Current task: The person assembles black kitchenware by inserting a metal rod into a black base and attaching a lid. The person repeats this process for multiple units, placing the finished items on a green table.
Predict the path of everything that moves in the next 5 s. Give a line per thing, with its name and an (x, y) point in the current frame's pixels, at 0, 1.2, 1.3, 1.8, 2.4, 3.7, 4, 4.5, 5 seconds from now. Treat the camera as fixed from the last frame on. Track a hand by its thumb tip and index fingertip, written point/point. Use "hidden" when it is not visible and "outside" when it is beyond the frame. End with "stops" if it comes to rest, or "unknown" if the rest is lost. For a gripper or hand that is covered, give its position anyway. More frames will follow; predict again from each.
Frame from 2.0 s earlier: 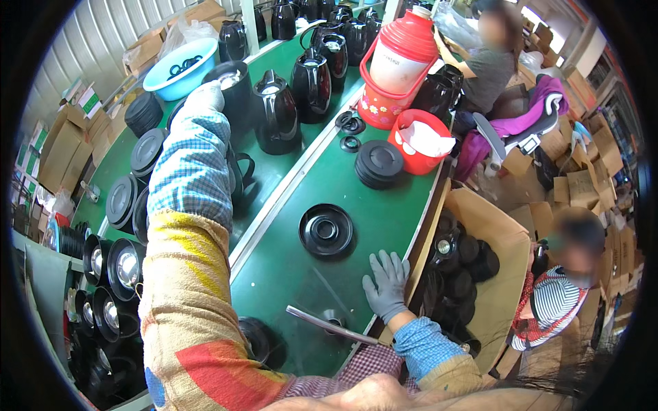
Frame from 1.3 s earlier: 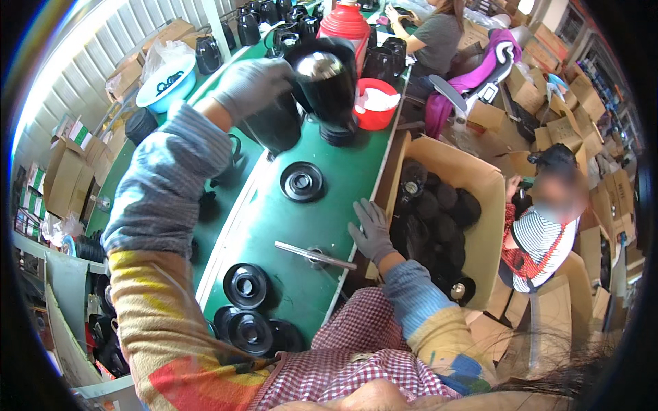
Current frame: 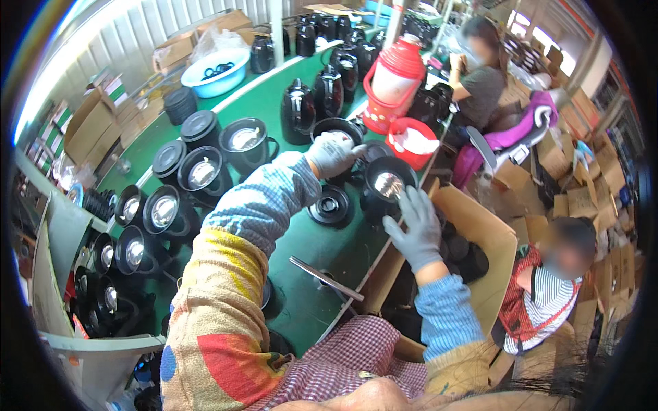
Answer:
black thermos jug: (247, 147) (419, 400) outside outside outside stops
black thermos jug: (335, 144) (337, 177) stops
black thermos jug: (387, 191) (382, 205) stops
round black lid: (264, 294) (264, 294) (264, 294) (264, 294) (250, 285) outside outside outside outside
left hand: (351, 160)/(354, 151) (370, 395)/(378, 394) (366, 403)/(378, 407) (353, 391)/(369, 397) (258, 291)/(246, 275) (392, 408)/(395, 406) (388, 407)/(395, 405) (385, 409)/(392, 403) outside/(397, 406)
right hand: (390, 220)/(402, 195) (464, 380)/(469, 344) (434, 395)/(440, 363) (409, 406)/(416, 393) (402, 409)/(406, 400) outside outside (405, 410)/(394, 406) outside/(401, 395)

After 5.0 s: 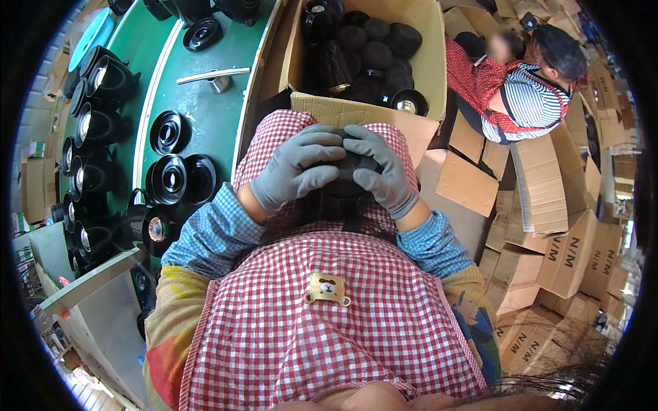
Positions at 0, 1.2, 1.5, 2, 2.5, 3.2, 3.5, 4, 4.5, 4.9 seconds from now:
black thermos jug: (342, 199) (337, 201) (336, 204) (333, 210) (328, 202) (330, 202) (332, 201) (325, 206) (342, 198) (315, 175)
round black lid: (347, 171) (339, 164) (339, 164) (338, 169) (333, 176) (336, 176) (339, 171) (335, 183) (350, 168) (251, 163)
left hand: (336, 178)/(342, 156) (340, 197)/(337, 124) (343, 192)/(339, 121) (341, 188)/(337, 123) (327, 137)/(330, 125) (345, 153)/(356, 145) (359, 142)/(368, 132) (357, 155)/(359, 151) (319, 210)/(348, 169) (246, 155)/(259, 139)
right hand: (355, 182)/(344, 145) (342, 170)/(339, 138) (343, 168)/(338, 139) (340, 175)/(334, 142) (335, 199)/(319, 134) (351, 202)/(320, 153) (349, 193)/(320, 152) (342, 217)/(307, 184) (407, 157)/(407, 132) (357, 231)/(410, 155)

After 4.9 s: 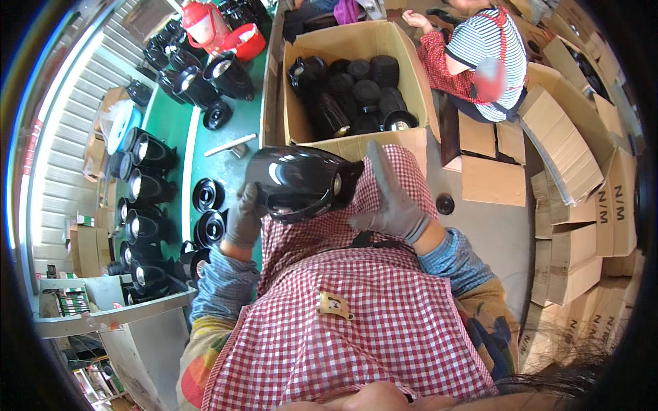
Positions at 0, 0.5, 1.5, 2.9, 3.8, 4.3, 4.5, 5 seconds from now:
black thermos jug: (300, 183) (308, 196) (349, 219) stops
round black lid: (252, 183) (285, 189) (347, 201) stops
metal T-handle socket wrench: (233, 147) (233, 147) (241, 148) (334, 193) (336, 180) (335, 176) (331, 184) (340, 185)
left hand: (255, 184)/(268, 175) (258, 194)/(282, 181) (225, 155)/(222, 154) (326, 170)/(327, 173) (388, 225)/(396, 211) (304, 183)/(320, 170) (319, 197)/(320, 184) (331, 191)/(331, 177)
right hand: (350, 224)/(372, 146) (336, 249)/(353, 169) (328, 166)/(323, 135) (332, 212)/(312, 177) (312, 162)/(305, 162) (341, 184)/(349, 165) (331, 182)/(339, 163) (353, 185)/(346, 167)

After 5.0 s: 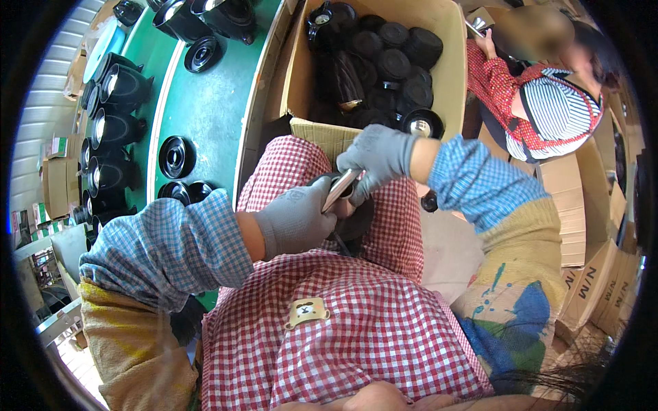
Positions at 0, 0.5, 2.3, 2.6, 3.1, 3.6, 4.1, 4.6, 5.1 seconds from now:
black thermos jug: (350, 236) (350, 236) (350, 236) (350, 236) (350, 236) (335, 220) (304, 177) (115, 73) (145, 25)
round black lid: (352, 214) (352, 214) (352, 214) (352, 214) (352, 214) (338, 196) (323, 229) hidden hidden
metal T-handle socket wrench: (340, 192) (344, 192) (320, 180) (327, 184) (333, 187) (436, 158) (382, 129) (198, 114) (209, 117)
left hand: (330, 211)/(334, 185) (319, 179)/(333, 167) (299, 175)/(300, 168) (319, 168)/(314, 172) (351, 158)/(344, 161) (292, 257)/(303, 250) (260, 222)/(264, 210) (117, 91)/(119, 87) (159, 27)/(159, 31)
right hand: (356, 204)/(354, 172) (355, 215)/(361, 175) (357, 188)/(339, 164) (347, 206)/(332, 171) (335, 212)/(336, 173) (437, 170)/(436, 151) (389, 160)/(401, 123) (217, 127)/(222, 101) (258, 91)/(256, 75)

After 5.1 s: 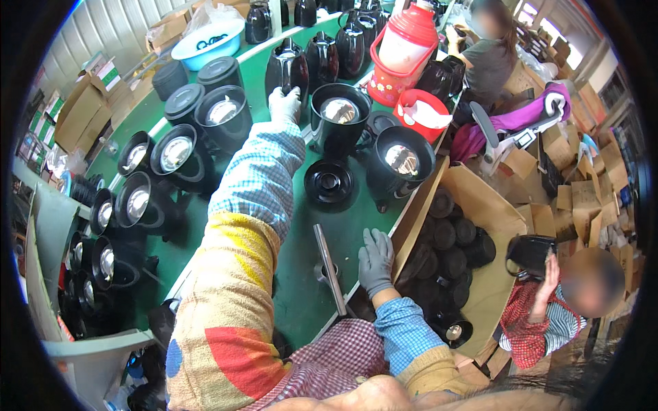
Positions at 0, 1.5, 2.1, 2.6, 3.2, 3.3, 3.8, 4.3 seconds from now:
black thermos jug: (287, 70) (286, 90) stops
black thermos jug: (224, 119) outside outside outside outside stops
round black lid: (244, 272) (244, 272) (244, 272) (247, 272) (417, 396) (433, 402) outside outside
left hand: (298, 88)/(293, 91) outside/(388, 408) (360, 410)/(379, 410) (263, 292)/(243, 267) (379, 410)/(390, 405) outside outside/(430, 396) (412, 408)/(420, 405)
right hand: (361, 250)/(366, 231) (458, 381)/(453, 360) outside/(428, 400) (417, 394)/(422, 375) outside/(440, 381) outside/(449, 386) outside/(452, 398) outside

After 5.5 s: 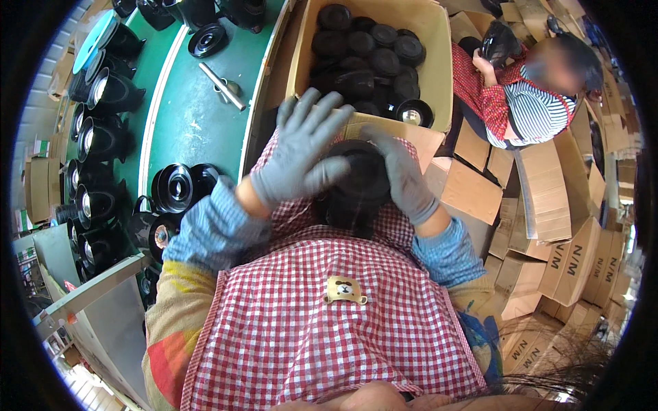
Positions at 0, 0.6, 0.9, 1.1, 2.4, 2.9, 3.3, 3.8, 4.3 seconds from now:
metal T-handle socket wrench: (223, 87) (223, 87) (223, 87) (223, 87) (223, 87) (219, 92) (273, 85) (367, 164) (382, 172)
left hand: (346, 164)/(346, 109) (359, 223)/(366, 146) (354, 192)/(352, 129) (354, 188)/(353, 131) (366, 162)/(381, 151) (233, 83)/(244, 60) (254, 102)/(247, 96) (346, 173)/(344, 155) (368, 194)/(370, 162)
right hand: (374, 161)/(366, 133) (373, 177)/(380, 139) (362, 209)/(358, 161) (366, 199)/(369, 154) (346, 208)/(320, 182) (390, 146)/(396, 108) (363, 131)/(359, 81) (389, 158)/(371, 138) (382, 182)/(355, 154)

